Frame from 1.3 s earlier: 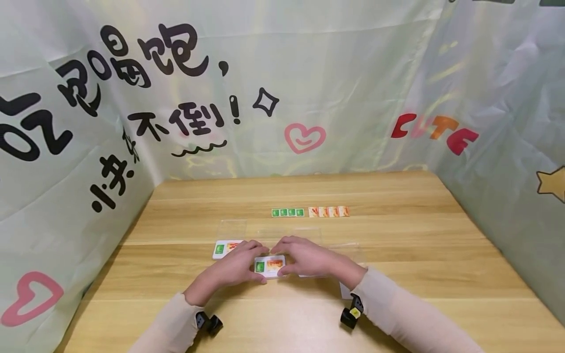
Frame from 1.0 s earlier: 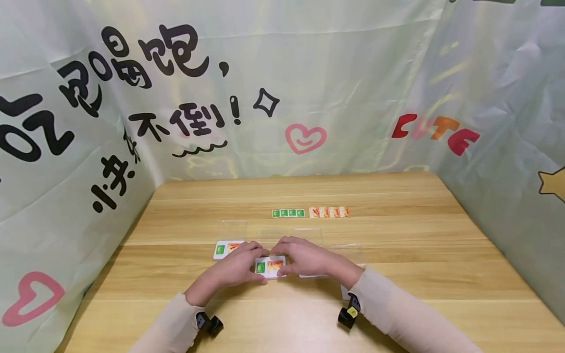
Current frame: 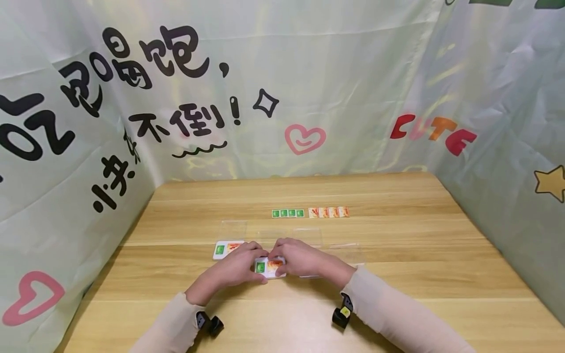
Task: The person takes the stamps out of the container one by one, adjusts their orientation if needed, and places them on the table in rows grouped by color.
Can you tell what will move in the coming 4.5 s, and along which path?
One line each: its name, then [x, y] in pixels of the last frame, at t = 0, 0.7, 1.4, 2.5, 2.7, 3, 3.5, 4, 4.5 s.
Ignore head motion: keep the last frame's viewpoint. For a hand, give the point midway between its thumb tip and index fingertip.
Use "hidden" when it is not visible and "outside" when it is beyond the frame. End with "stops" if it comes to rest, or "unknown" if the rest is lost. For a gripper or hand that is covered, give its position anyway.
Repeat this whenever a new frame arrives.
orange and cream stamp: [275, 266] [274, 266] [276, 265] [280, 261] [282, 259] [285, 255] [289, 249] [295, 239] [301, 235]
right hand: [276, 269] [278, 270] [279, 267] [283, 260] [285, 258] [287, 253] [291, 246] [297, 236] [303, 232]

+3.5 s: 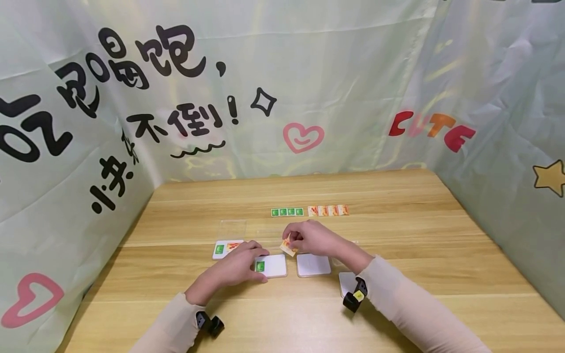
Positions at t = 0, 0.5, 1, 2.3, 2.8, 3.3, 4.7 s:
orange and cream stamp: [289, 247] [294, 237] [300, 233] [325, 222] [334, 215] [343, 211] [353, 207]
right hand: [290, 245] [297, 234] [303, 231] [329, 219] [339, 212] [347, 207] [359, 203]

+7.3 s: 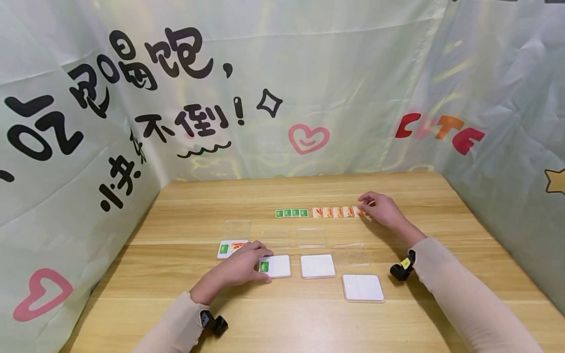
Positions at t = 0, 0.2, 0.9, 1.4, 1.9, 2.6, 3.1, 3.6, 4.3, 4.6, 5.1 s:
right hand: [365, 205] [363, 204] [347, 209] [332, 219] [317, 230] [299, 247] [292, 257] [287, 264] stops

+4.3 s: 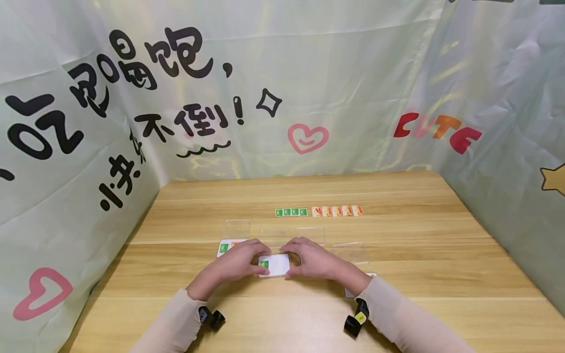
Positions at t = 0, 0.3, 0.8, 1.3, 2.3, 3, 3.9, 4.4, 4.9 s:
green stamp: [264, 265] [264, 265] [265, 264] [265, 264] [265, 265] [264, 256] [261, 234] [262, 223] [264, 216]
left hand: [275, 265] [274, 266] [272, 267] [271, 266] [272, 267] [269, 254] [267, 232] [268, 221] [270, 213]

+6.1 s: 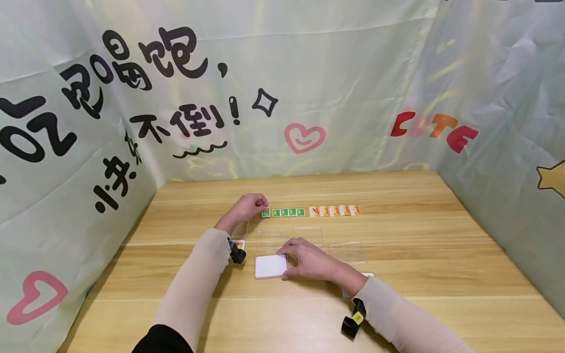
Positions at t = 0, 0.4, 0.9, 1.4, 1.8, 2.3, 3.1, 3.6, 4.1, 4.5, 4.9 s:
left hand: [272, 209] [274, 209] [273, 209] [274, 211] [274, 210] [274, 210] [272, 209] [268, 212] [260, 220] [255, 225] [250, 232]

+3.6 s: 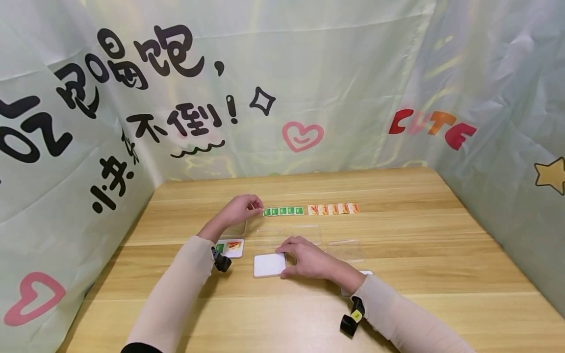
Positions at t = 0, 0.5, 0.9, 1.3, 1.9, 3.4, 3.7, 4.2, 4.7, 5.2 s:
left hand: [266, 211] [259, 219] [253, 224] [248, 231] [240, 241] [228, 249] stops

